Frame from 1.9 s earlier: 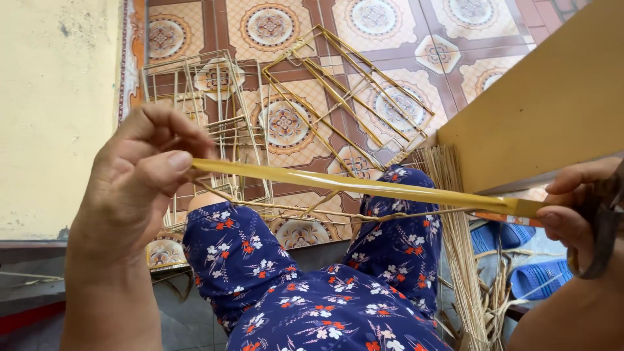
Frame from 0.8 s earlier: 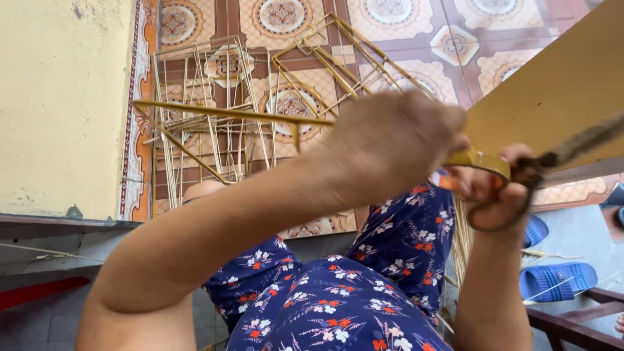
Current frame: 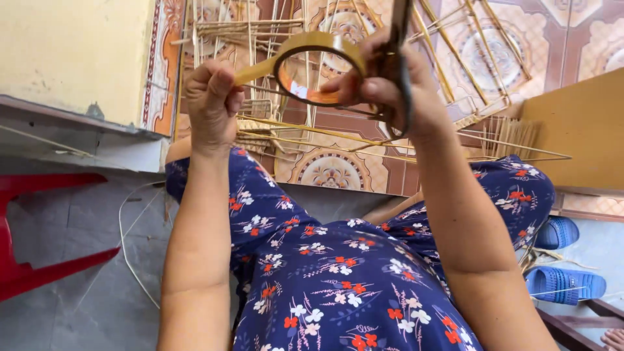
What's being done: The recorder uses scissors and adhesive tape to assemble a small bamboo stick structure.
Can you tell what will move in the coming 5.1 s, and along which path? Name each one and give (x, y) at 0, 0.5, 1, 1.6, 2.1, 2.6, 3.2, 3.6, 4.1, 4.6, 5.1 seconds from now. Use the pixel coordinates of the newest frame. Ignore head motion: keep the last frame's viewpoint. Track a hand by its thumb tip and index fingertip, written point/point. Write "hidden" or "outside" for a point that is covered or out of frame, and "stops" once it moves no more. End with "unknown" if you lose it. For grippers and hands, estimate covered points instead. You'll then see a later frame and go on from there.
large metal scissors: (395, 60) (337, 77) (342, 83) (439, 111) (446, 114) (492, 122) (481, 119) (479, 121) (560, 129) outside outside
roll of tan adhesive tape: (319, 69) (279, 100) (288, 110) (412, 130) (413, 129) (479, 162) (467, 157) (464, 158) (515, 165) (588, 167) (589, 168)
stick frame wrapped in yellow tape: (371, 141) (371, 141) (347, 143) (368, 144) (372, 144) (379, 144) (383, 142) (394, 142) (381, 144) (397, 143) (394, 144)
left hand: (220, 74)/(229, 85) (236, 103)/(241, 101) (243, 119)/(243, 118) (243, 119)/(240, 101) (316, 121)/(314, 118) (314, 128)/(313, 122) (317, 125)/(310, 131) (370, 142)/(390, 132) (425, 145)/(428, 136) (415, 141)/(415, 139) (414, 138)/(404, 145)
right hand: (367, 89)/(365, 56) (314, 101)/(315, 81) (322, 107)/(323, 88) (409, 133)/(426, 121) (416, 136)/(432, 121) (467, 147)/(496, 135) (455, 144)/(493, 133) (455, 148)/(490, 137) (524, 163)/(543, 138) (599, 153)/outside (597, 157)/(621, 150)

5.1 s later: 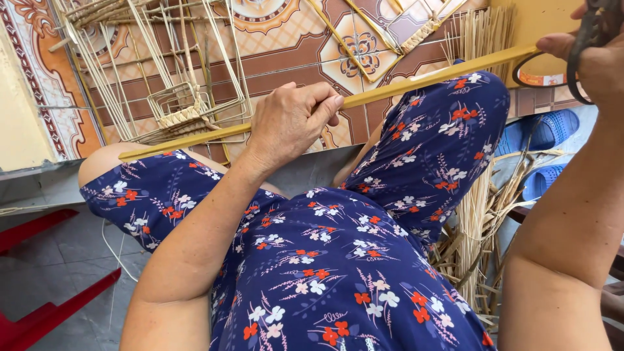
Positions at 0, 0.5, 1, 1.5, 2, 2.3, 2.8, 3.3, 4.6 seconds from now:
large metal scissors: (588, 39) (603, 84) (569, 57) (567, 22) outside outside hidden hidden (564, 44)
roll of tan adhesive tape: (548, 66) (561, 74) (524, 79) (509, 67) (505, 60) (490, 35) outside (181, 185) hidden
stick frame wrapped in yellow tape: (336, 104) (341, 107) (340, 104) (335, 101) (296, 103) (289, 98) (451, 228) (175, 280) (160, 294)
left hand: (340, 100)/(336, 109) (338, 105)/(330, 98) (343, 104)/(348, 95) (381, 85)/(385, 76) (510, 28)/(485, 33) (509, 6)/(480, 16) unknown
right hand: (555, 52)/(579, 35) (566, 54)/(590, 36) (530, 51)/(547, 45) (531, 38)/(533, 31) (520, 27)/(529, 6) outside unknown

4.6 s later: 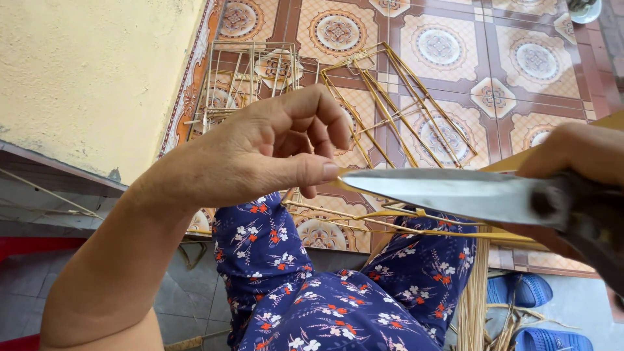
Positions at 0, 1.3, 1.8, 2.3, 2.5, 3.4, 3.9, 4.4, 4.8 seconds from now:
large metal scissors: (541, 203) (569, 177) (617, 158) (550, 284) (535, 266) (502, 257) (502, 262) stops
roll of tan adhesive tape: hidden (479, 194) (507, 174) (546, 195) (561, 206) (574, 219) (578, 220) (588, 220) (577, 212)
stick frame wrapped in yellow tape: (390, 214) (418, 219) (429, 206) (430, 213) (425, 214) (419, 217) (419, 220) (429, 226) (426, 226)
left hand: (333, 171)/(338, 159) (412, 212)/(372, 186) (451, 194)/(473, 182) (463, 203)/(480, 191) (474, 209)/(495, 197) (477, 220)/(501, 211) (478, 222)/(501, 213) (492, 223)/(504, 216) (478, 217)/(493, 208)
right hand: (595, 226)/(586, 202) (511, 215)/(515, 180) (540, 194)/(547, 149) (536, 337)/(556, 275) (529, 332)/(540, 257) (490, 319)/(504, 230) (486, 319)/(505, 231) (495, 332)/(506, 236) (508, 336)/(535, 249)

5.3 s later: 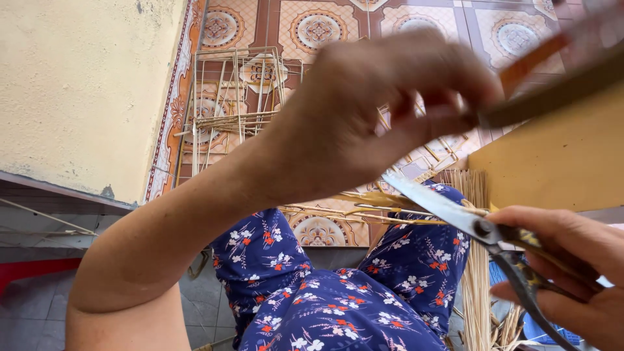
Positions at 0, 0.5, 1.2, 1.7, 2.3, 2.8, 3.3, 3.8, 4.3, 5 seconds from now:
large metal scissors: (484, 230) (308, 169) (560, 205) (515, 168) (485, 143) (429, 126) (383, 118) (413, 149) (402, 215) (373, 146)
roll of tan adhesive tape: (556, 78) (290, 21) (324, 80) (217, 157) (271, 156) (299, 165) (320, 173) (300, 162) (309, 133) (319, 129)
stick frame wrapped in yellow tape: (390, 207) (390, 207) (443, 171) (415, 133) (395, 106) (389, 121) stops
pale stick frame with woven handle: hidden hidden hidden (259, 125) (259, 125) (259, 125) (307, 133) (343, 148) (346, 159) (364, 152)
left hand: (457, 137)/(474, 127) (282, 49)/(280, 39) (333, 95)/(333, 98) (237, 159)/(235, 158) (280, 169)/(274, 167) (306, 178)/(305, 178) (325, 192)/(323, 190) (304, 183)/(299, 179) (306, 154)/(303, 150) (303, 148)/(306, 142)
right hand: (503, 299)/(505, 227) (362, 202)/(346, 141) (524, 147)/(520, 147) unknown

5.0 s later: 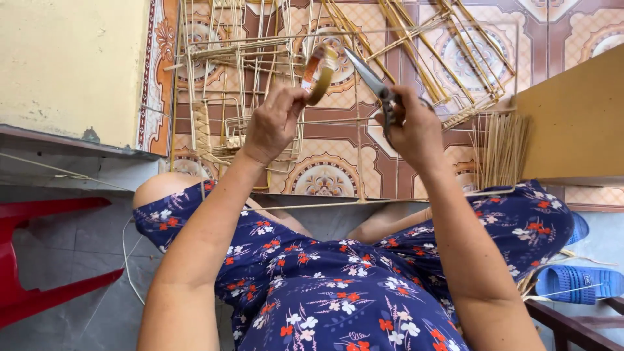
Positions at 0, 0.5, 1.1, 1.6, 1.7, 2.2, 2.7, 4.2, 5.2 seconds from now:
large metal scissors: (386, 96) (388, 128) (402, 103) (329, 94) (317, 97) (278, 108) (289, 115) (298, 111) (512, 104)
roll of tan adhesive tape: (319, 74) (314, 85) (311, 90) (310, 120) (302, 124) (265, 135) (272, 142) (282, 141) (501, 139)
pale stick frame with woven handle: (359, 119) (346, 119) (332, 115) (311, 119) (305, 122) (310, 135) (325, 148) (335, 142) (346, 141)
left hand: (299, 99)/(302, 92) (300, 111)/(301, 103) (294, 114)/(298, 106) (286, 129)/(290, 115) (280, 129)/(283, 114) (245, 131)/(247, 128) (256, 143)/(256, 140) (258, 145)/(262, 145) (259, 140)/(260, 144)
right hand: (382, 112)/(397, 88) (372, 130)/(392, 120) (380, 117)/(400, 103) (315, 131)/(315, 96) (309, 138)/(307, 103) (272, 133)/(271, 119) (278, 128)/(279, 121) (290, 119)/(291, 116) (491, 128)/(506, 118)

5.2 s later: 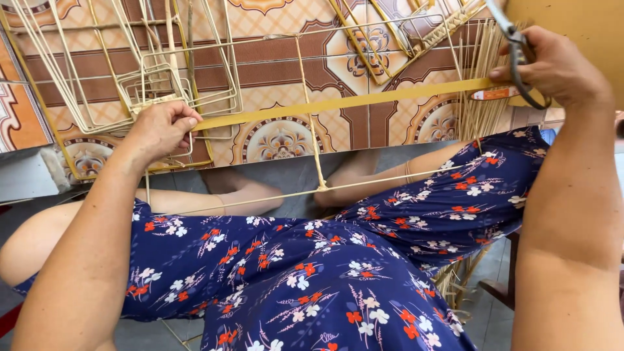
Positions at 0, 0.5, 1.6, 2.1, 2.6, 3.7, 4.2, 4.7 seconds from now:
large metal scissors: (515, 41) (480, 47) (478, 55) (477, 51) (488, 51) (512, 129) (492, 115) (493, 113)
roll of tan adhesive tape: (495, 89) (480, 92) (480, 97) (480, 90) (473, 105) (486, 86) (487, 82) (488, 72)
pale stick frame with woven handle: (310, 112) (312, 112) (311, 113) (300, 109) (295, 109) (283, 114) stops
left hand: (195, 120)/(198, 124) (197, 120)/(199, 122) (384, 100)/(398, 92) (467, 94)/(464, 76) (467, 92)/(466, 82) (453, 91)/(465, 86) (457, 89)/(463, 83) (460, 87)/(467, 78)
right hand: (486, 76)/(503, 59) (469, 83)/(495, 59) (469, 87)/(492, 74) (477, 81)/(486, 72) (491, 82)/(494, 75) (514, 144)/(507, 143) (493, 126)/(499, 137) (499, 123)/(507, 135)

